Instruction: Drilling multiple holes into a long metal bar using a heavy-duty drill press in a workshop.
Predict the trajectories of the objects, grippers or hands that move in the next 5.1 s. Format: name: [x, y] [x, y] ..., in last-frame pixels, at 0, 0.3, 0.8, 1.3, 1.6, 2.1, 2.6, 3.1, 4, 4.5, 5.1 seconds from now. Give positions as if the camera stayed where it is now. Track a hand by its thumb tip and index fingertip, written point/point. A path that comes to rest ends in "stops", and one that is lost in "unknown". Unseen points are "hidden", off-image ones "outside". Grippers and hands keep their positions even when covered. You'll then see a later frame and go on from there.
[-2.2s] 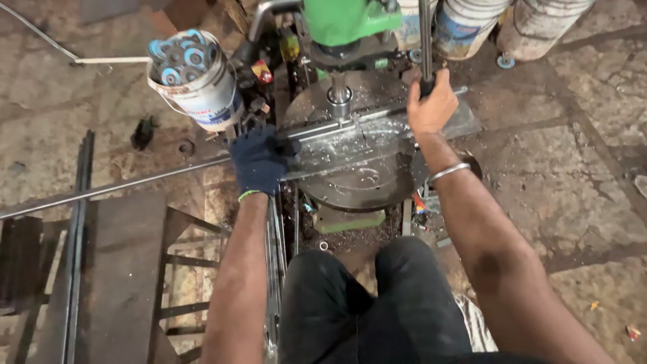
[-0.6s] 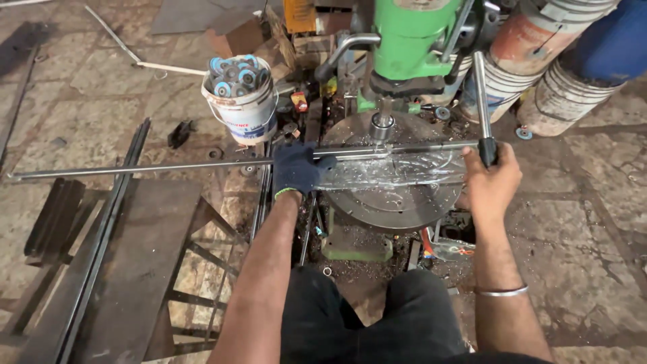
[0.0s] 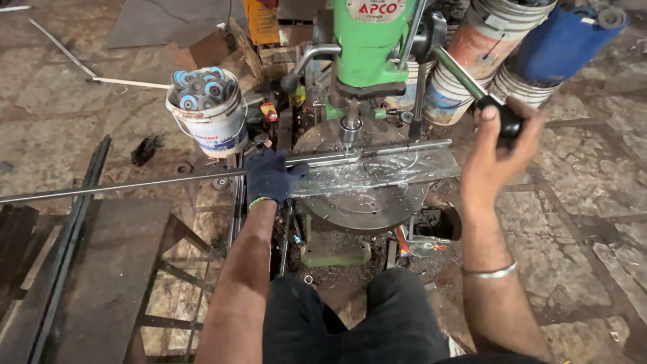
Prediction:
long metal bar: [177, 179] [178, 179] [156, 185] [135, 240] [77, 349] [230, 295] [221, 284] hidden hidden hidden hidden
long metal bar: [65, 258] [65, 258] [65, 258] [65, 258] [65, 258] [65, 258] [65, 258] [97, 327] [144, 326] [186, 269] [197, 259]
three-spoke drill press feed handle with black knobs: [455, 69] [437, 44] [428, 53] [424, 51] [439, 52] [449, 44] [442, 89] [437, 85] [428, 53] [429, 52] [443, 53]
left hand: [310, 170]/[289, 165] [307, 170]/[285, 159] [269, 171]/[262, 156] [154, 242]/[134, 244] [84, 358]/outside [224, 284]/[222, 286] [114, 277]/[68, 277] [103, 303]/[96, 313] [127, 355]/[118, 343] [152, 295]/[142, 288] [252, 237]/[241, 232]
right hand: [492, 114]/[513, 103] [408, 121]/[438, 94] [410, 112]/[417, 118] [411, 114]/[419, 117] [424, 115]/[445, 107] [432, 112]/[443, 109] [431, 121]/[438, 116] [426, 119]/[433, 117] [414, 119]/[425, 122] [414, 121]/[427, 118] [425, 117]/[433, 116]

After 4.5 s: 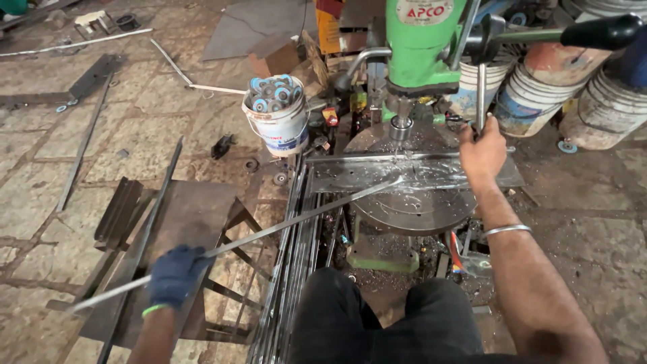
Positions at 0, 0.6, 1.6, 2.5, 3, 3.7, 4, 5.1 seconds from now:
long metal bar: [238, 244] [235, 236] [248, 191] [248, 180] [263, 173] [256, 175] [251, 173] [248, 170]
three-spoke drill press feed handle with black knobs: [485, 56] [502, 57] [488, 66] [488, 72] [486, 78] [484, 75] [488, 63] [501, 72]
left hand: [209, 260]/[203, 254] [295, 222]/[286, 217] [299, 191]/[286, 194] [300, 185]/[302, 187] [316, 176]/[304, 178] [311, 177]/[304, 175] [312, 176]/[306, 175] [315, 178]/[311, 169]
right hand: [465, 126]/[480, 124] [478, 123]/[488, 122] [467, 130]/[478, 134] [467, 131]/[480, 133] [467, 131]/[480, 134] [471, 118]/[489, 113] [540, 59]/[537, 27] [514, 143]/[515, 123]

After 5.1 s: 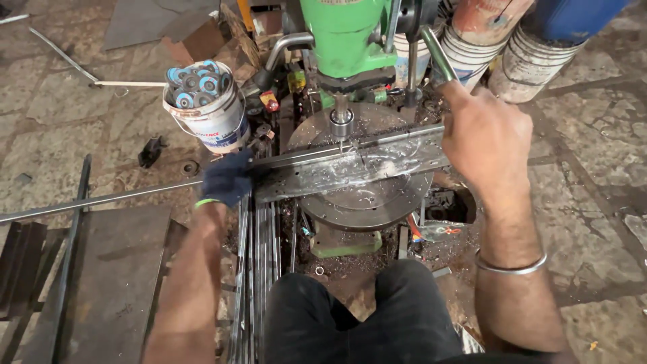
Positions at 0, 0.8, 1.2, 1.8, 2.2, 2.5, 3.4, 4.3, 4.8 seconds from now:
long metal bar: [174, 186] [158, 192] [155, 192] [171, 189] [187, 187] [185, 188] [180, 187] [192, 186] [217, 177]
three-spoke drill press feed handle with black knobs: [430, 40] [427, 40] [425, 37] [442, 42] [437, 47] [432, 50] [432, 22] [424, 18] [430, 17]
left hand: [261, 173]/[255, 164] [310, 167]/[290, 163] [310, 167]/[286, 163] [311, 165]/[283, 159] [311, 166]/[285, 160] [314, 167]/[290, 163] [312, 162]/[288, 158] [239, 178]/[221, 178] [285, 167]/[261, 148]
right hand: [451, 116]/[450, 95] [443, 113]/[467, 66] [438, 109]/[468, 67] [423, 97]/[427, 105] [424, 98]/[433, 105] [420, 94]/[429, 102] [536, 38]/[537, 41] outside outside

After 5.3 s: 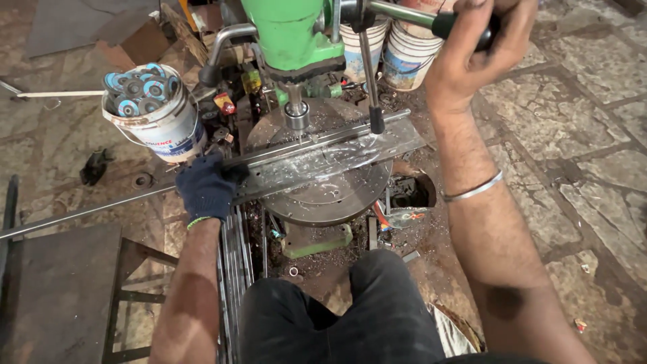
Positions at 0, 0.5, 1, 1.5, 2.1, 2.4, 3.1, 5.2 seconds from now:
long metal bar: [177, 187] [175, 187] [169, 191] [173, 189] [181, 186] [185, 189] [178, 194] [213, 177]
three-spoke drill press feed handle with black knobs: [369, 18] [368, 19] [363, 19] [372, 27] [372, 34] [378, 38] [375, 51] hidden
left hand: [246, 174]/[225, 163] [243, 171]/[224, 159] [239, 168]/[229, 165] [243, 167]/[224, 164] [262, 165]/[232, 174] [261, 168]/[230, 170] [265, 172]/[237, 181] [210, 177]/[203, 155]
right hand: outside/[485, 10] [485, 8]/outside [446, 46]/[454, 55] [419, 83]/[428, 80] [402, 99]/[418, 92] [403, 105]/[422, 97] [369, 97]/[381, 101] unknown

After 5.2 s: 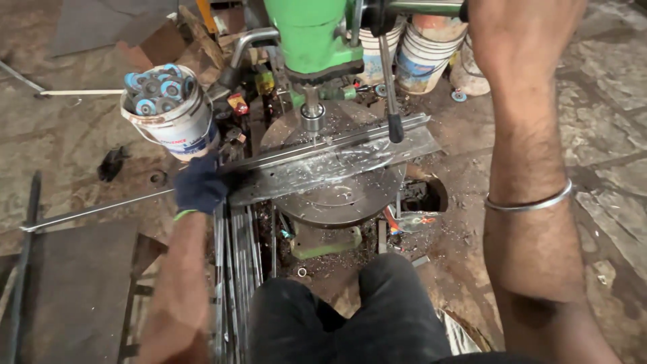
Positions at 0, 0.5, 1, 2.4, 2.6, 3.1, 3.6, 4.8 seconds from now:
long metal bar: [224, 173] [237, 166] [254, 163] [267, 156] [266, 157] [266, 159] [269, 159] [273, 156]
three-spoke drill press feed handle with black knobs: hidden hidden [389, 17] [386, 27] [387, 26] [389, 27] [390, 42] [386, 33]
left hand: [221, 173]/[214, 151] [234, 176]/[214, 174] [256, 171]/[231, 160] [265, 164]/[240, 166] [268, 161]/[242, 165] [270, 162]/[247, 161] [250, 167]/[242, 164] [269, 166]/[248, 165]

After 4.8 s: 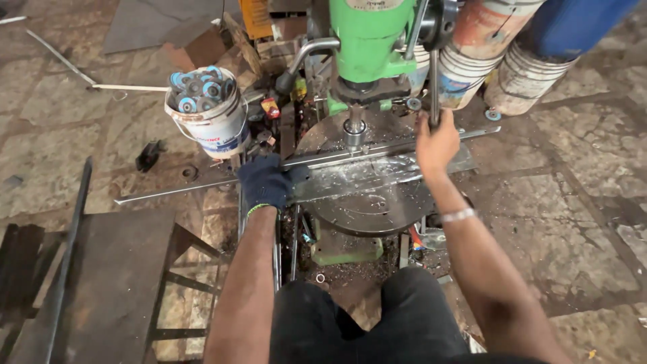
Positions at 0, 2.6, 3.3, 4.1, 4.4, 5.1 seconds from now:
long metal bar: [308, 165] [385, 147] [369, 147] [369, 151] stops
three-spoke drill press feed handle with black knobs: [435, 59] hidden [438, 38] [436, 54] [437, 56] [428, 66]
left hand: [304, 174]/[284, 171] [287, 170]/[266, 150] [286, 167]/[264, 156] [291, 171]/[273, 164] [292, 166]/[278, 165] [301, 171]/[275, 168]

